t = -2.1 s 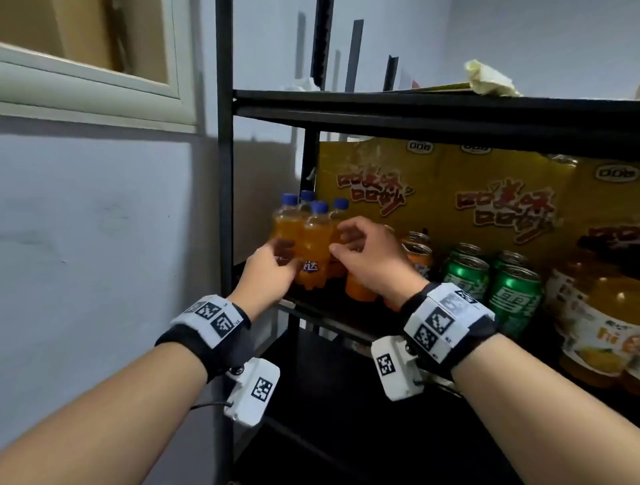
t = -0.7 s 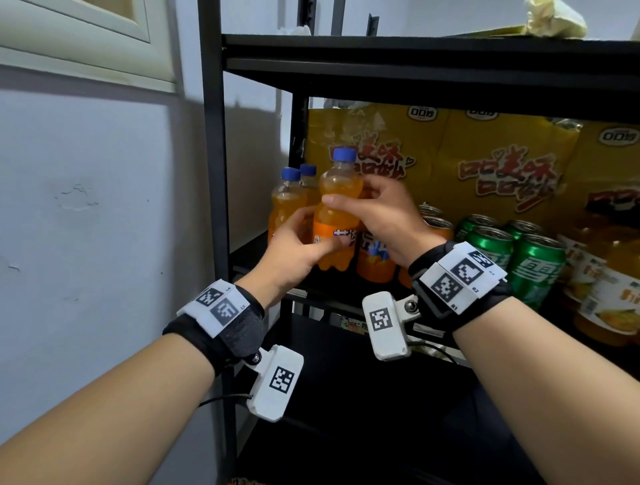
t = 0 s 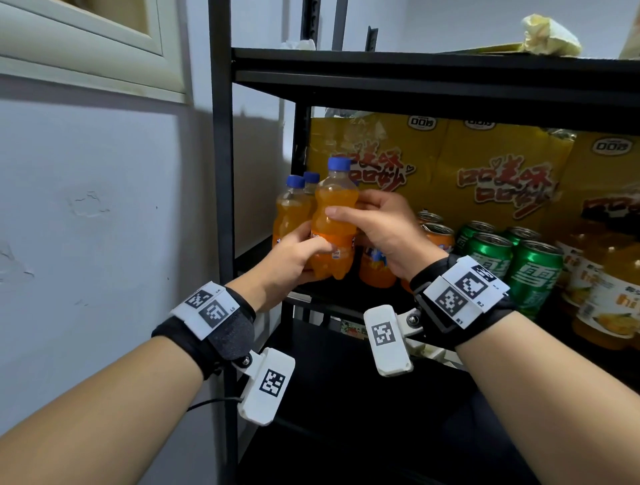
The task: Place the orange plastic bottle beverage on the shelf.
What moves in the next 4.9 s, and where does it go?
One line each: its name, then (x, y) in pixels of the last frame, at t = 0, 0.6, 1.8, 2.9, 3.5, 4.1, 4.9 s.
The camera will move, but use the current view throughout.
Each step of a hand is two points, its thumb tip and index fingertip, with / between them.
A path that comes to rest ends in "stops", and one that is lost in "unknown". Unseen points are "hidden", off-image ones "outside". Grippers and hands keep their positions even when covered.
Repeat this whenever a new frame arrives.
orange soda bottle with blue cap: (334, 219) (338, 216) (336, 221) (345, 227) (337, 246) (336, 241) (335, 225)
left hand: (337, 240)/(339, 223) (336, 242)/(333, 227) (348, 244)/(335, 222) (352, 251)/(347, 228) (325, 205)/(350, 248) (336, 256)/(340, 236) (340, 258)/(320, 212)
right hand: (327, 210)/(335, 199) (331, 203)/(339, 199) (329, 201)/(352, 184) (342, 207)/(359, 187) (342, 208)/(327, 244) (323, 221)/(330, 219) (322, 243)/(348, 195)

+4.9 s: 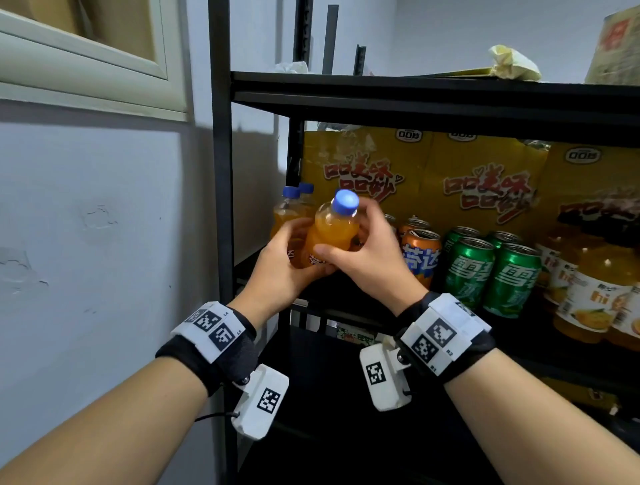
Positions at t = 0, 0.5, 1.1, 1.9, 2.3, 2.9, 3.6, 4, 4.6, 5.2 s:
orange soda bottle with blue cap: (329, 232) (330, 235) (327, 243) (323, 263) stops
orange soda bottle with blue cap: (287, 222) (287, 222) (287, 229) (310, 201) (322, 208) (321, 224) (330, 226) (342, 226) (343, 222) (350, 224)
left hand: (335, 263)/(315, 221) (286, 225)/(264, 217) (302, 246)/(280, 225) (319, 217)/(305, 197) (329, 228)/(317, 214) (341, 238)/(321, 223) (338, 249)/(336, 233) (348, 250)/(342, 234) (342, 253)/(346, 237) (352, 260)/(342, 239)
right hand: (317, 249)/(340, 204) (316, 226)/(333, 193) (319, 229)/(340, 187) (299, 192)/(311, 185) (309, 197)/(318, 196) (313, 204)/(322, 202) (326, 203)/(340, 193) (329, 207)/(345, 191) (334, 201)/(359, 184) (344, 197)/(360, 183)

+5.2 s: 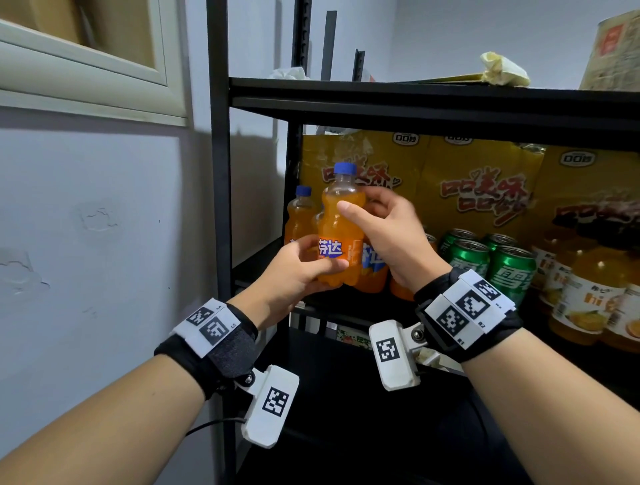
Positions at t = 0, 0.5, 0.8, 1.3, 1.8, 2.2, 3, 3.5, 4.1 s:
orange soda bottle with blue cap: (341, 226) (350, 232) (363, 225) (368, 223) (329, 232) (308, 228) (290, 232) (298, 230) (301, 224)
left hand: (347, 261)/(338, 241) (338, 252)/(353, 241) (340, 195)/(366, 229) (368, 220)/(366, 221) (344, 259)/(332, 213) (325, 257)/(314, 209) (308, 243)/(284, 224) (308, 236)/(290, 221) (331, 204)/(313, 175)
right hand: (339, 200)/(356, 185) (348, 193)/(360, 196) (369, 184)/(362, 211) (367, 183)/(353, 219) (323, 253)/(340, 208) (304, 249)/(321, 202) (324, 209)/(326, 194) (327, 215)/(326, 197) (337, 189)/(337, 187)

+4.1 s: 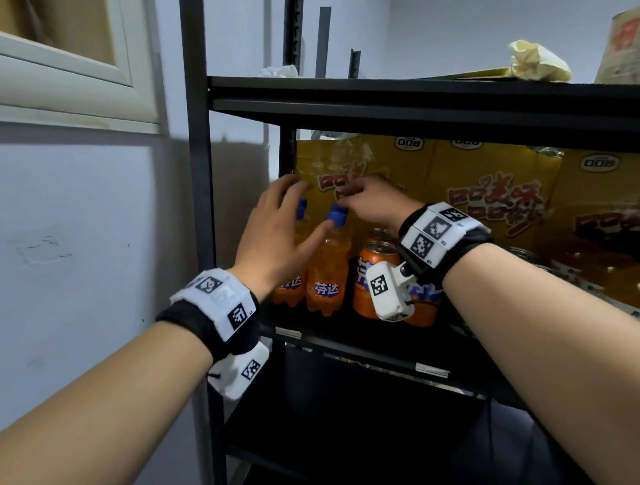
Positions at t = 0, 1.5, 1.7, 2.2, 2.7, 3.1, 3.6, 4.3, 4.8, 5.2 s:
orange soda bottle with blue cap: hidden (389, 211) (374, 220) (358, 230) (367, 233) (368, 235) (375, 237) (376, 239) stops
left hand: (330, 220)/(308, 186) (396, 223)/(395, 210) (382, 232)/(369, 210) (364, 250)/(356, 225) (374, 264)/(359, 229) (382, 263)/(371, 238) (377, 260)/(377, 246) (383, 271)/(372, 243) (383, 270)/(377, 245) (384, 275)/(370, 242)
right hand: (336, 200)/(335, 198) (388, 156)/(387, 169) (352, 200)/(359, 196) (343, 215)/(350, 211) (352, 219)/(359, 214) (356, 210)/(361, 212) (365, 215)/(367, 216) (366, 218)/(377, 204) (368, 226)/(383, 204) (362, 226)/(377, 213)

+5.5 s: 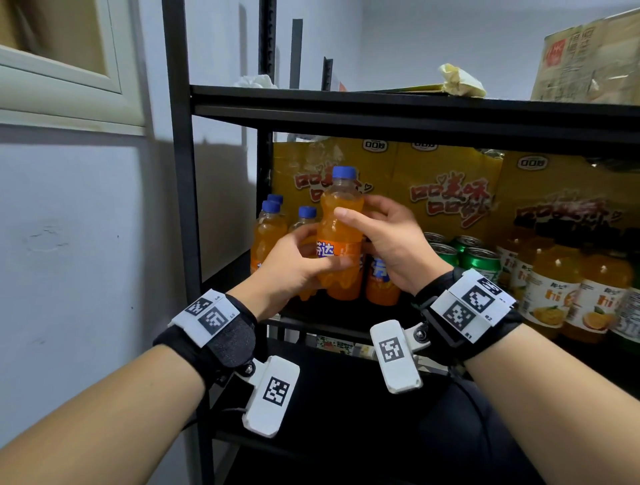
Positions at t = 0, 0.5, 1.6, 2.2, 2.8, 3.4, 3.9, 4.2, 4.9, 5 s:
orange soda bottle with blue cap: (340, 229) (341, 230) (356, 234) (343, 232) (356, 190) (325, 192) (314, 210) hidden hidden hidden
left hand: (353, 257)/(336, 224) (347, 252)/(341, 235) (361, 223)/(359, 230) (339, 235)/(341, 193) (342, 214)/(326, 171) (275, 222)/(253, 211) (290, 242)/(280, 222) (295, 251)/(281, 223) (283, 200)/(283, 203) (284, 200)/(282, 203)
right hand: (335, 211)/(350, 197) (336, 207)/(341, 200) (358, 187)/(345, 222) (333, 251)/(351, 213) (352, 177)/(368, 154) (309, 183)/(326, 155) (308, 218)/(305, 200) (298, 209)/(303, 204) (293, 210)/(294, 202) (290, 223)/(289, 213)

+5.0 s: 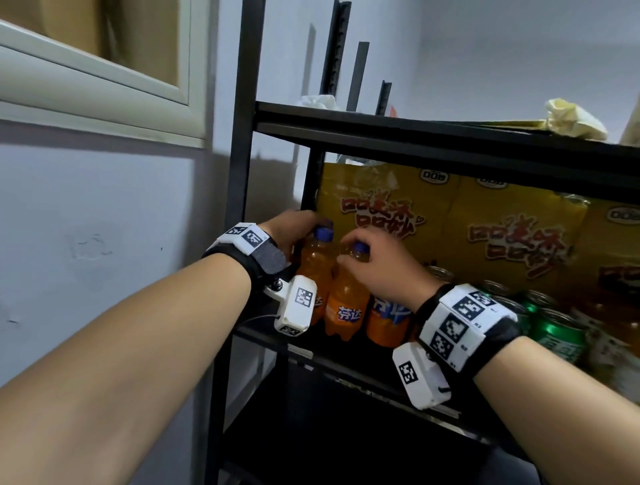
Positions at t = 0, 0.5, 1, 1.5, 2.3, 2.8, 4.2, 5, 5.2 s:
orange soda bottle with blue cap: (324, 222) (323, 217) (328, 190) (359, 230) (359, 275) (360, 276) (351, 275) (363, 280) (358, 282)
left hand: (331, 225)/(328, 228) (321, 190)/(323, 185) (281, 160)/(284, 169) (316, 169)/(330, 183) (340, 218)/(357, 219) (352, 224)/(368, 233) (352, 222)/(361, 223) (364, 237)/(352, 224) (365, 233)/(366, 232)
right hand: (337, 254)/(336, 241) (336, 260)/(336, 250) (340, 245)/(345, 235) (347, 244)/(376, 210) (355, 298)/(372, 273) (363, 295)/(371, 285) (347, 289)/(358, 274) (347, 296)/(365, 271) (354, 299)/(374, 275)

